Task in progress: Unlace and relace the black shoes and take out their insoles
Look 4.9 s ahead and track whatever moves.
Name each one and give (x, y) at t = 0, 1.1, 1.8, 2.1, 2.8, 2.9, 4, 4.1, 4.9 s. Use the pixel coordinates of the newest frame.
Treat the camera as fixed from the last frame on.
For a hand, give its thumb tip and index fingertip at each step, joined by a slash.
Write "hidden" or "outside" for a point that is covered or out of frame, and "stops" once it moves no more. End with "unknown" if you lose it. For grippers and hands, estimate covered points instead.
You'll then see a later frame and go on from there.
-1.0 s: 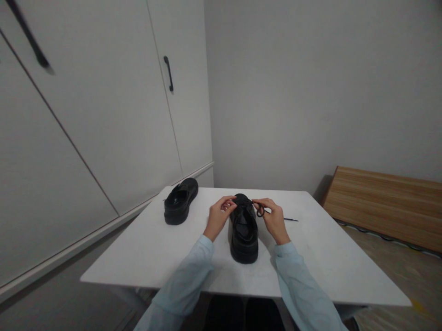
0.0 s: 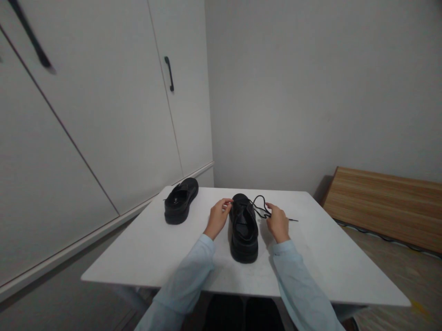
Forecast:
black shoelace: (262, 208) (255, 210) (251, 209) (251, 209) (248, 206) (248, 207) (230, 202) (229, 202) (222, 194)
left hand: (231, 205)/(234, 202) (232, 205)/(232, 204) (232, 203)/(232, 204) (230, 202)/(230, 203) (228, 198)/(228, 199) (229, 199)/(229, 200) (226, 204)/(226, 205) (225, 203)/(225, 204) (217, 194)/(213, 197)
right hand: (273, 219)/(265, 203) (253, 206)/(252, 205) (244, 217)/(237, 212) stops

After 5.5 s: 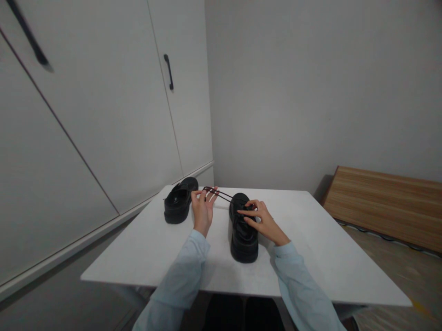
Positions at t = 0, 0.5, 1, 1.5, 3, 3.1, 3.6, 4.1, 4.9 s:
black shoelace: (216, 191) (213, 199) (227, 200) (225, 204) (213, 195) (215, 194) (226, 203) (220, 193) (209, 189)
left hand: (205, 191)/(202, 194) (206, 191)/(206, 193) (233, 206)/(231, 197) (228, 205)/(230, 205) (213, 191)/(211, 195) (214, 191)/(213, 195) (230, 207)/(231, 206) (219, 198)/(221, 198) (208, 195)/(210, 194)

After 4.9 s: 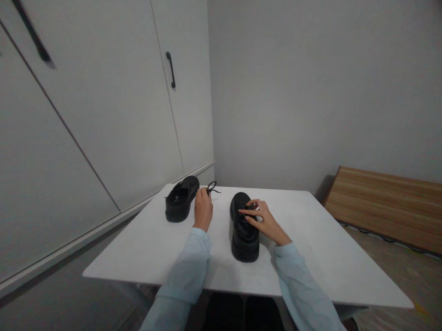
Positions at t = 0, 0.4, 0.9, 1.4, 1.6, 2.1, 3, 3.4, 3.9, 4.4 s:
black shoelace: (211, 188) (210, 199) (206, 198) (202, 204) stops
left hand: (209, 194)/(211, 193) (211, 204)/(208, 197) (210, 204)/(211, 201) (232, 205)/(235, 202) (237, 207)/(240, 204) (248, 219)/(251, 219) (251, 223)/(251, 224) (251, 225)/(250, 226) (251, 224)/(250, 225) (251, 220)/(250, 222)
right hand: (245, 217)/(238, 211) (246, 217)/(239, 210) (247, 217)/(238, 211) (249, 214)/(241, 207) (250, 214)/(243, 205) (252, 213)/(246, 202) (258, 214)/(248, 201) stops

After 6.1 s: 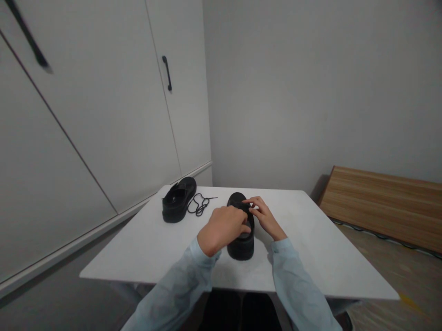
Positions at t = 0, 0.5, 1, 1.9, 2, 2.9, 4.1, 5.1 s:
gray felt insole: (243, 231) (240, 228) (240, 228) (239, 231) (238, 232) (241, 219) (236, 203) (202, 201)
left hand: (248, 228)/(243, 225) (241, 220)/(227, 228) (237, 220)/(229, 230) (236, 216)/(225, 229) (234, 215)/(223, 229) (243, 193)/(229, 213) (230, 210)/(228, 210) (198, 207)/(195, 206)
right hand: (250, 209)/(243, 204) (250, 209)/(242, 203) (249, 209)/(243, 203) (249, 209)/(242, 203) (249, 209)/(242, 203) (256, 199)/(246, 204) (250, 203)/(247, 201) (250, 205)/(247, 202)

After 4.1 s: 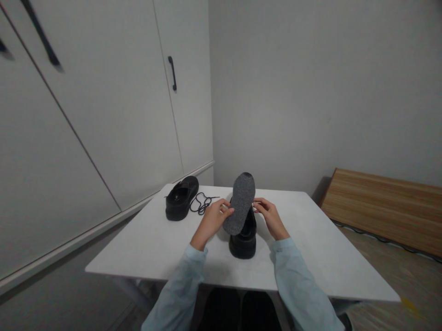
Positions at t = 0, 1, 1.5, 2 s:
gray felt insole: (240, 202) (205, 200) stops
left hand: (234, 209)/(231, 209) (201, 206)/(199, 205) (200, 206)/(197, 202) (238, 208)/(234, 200)

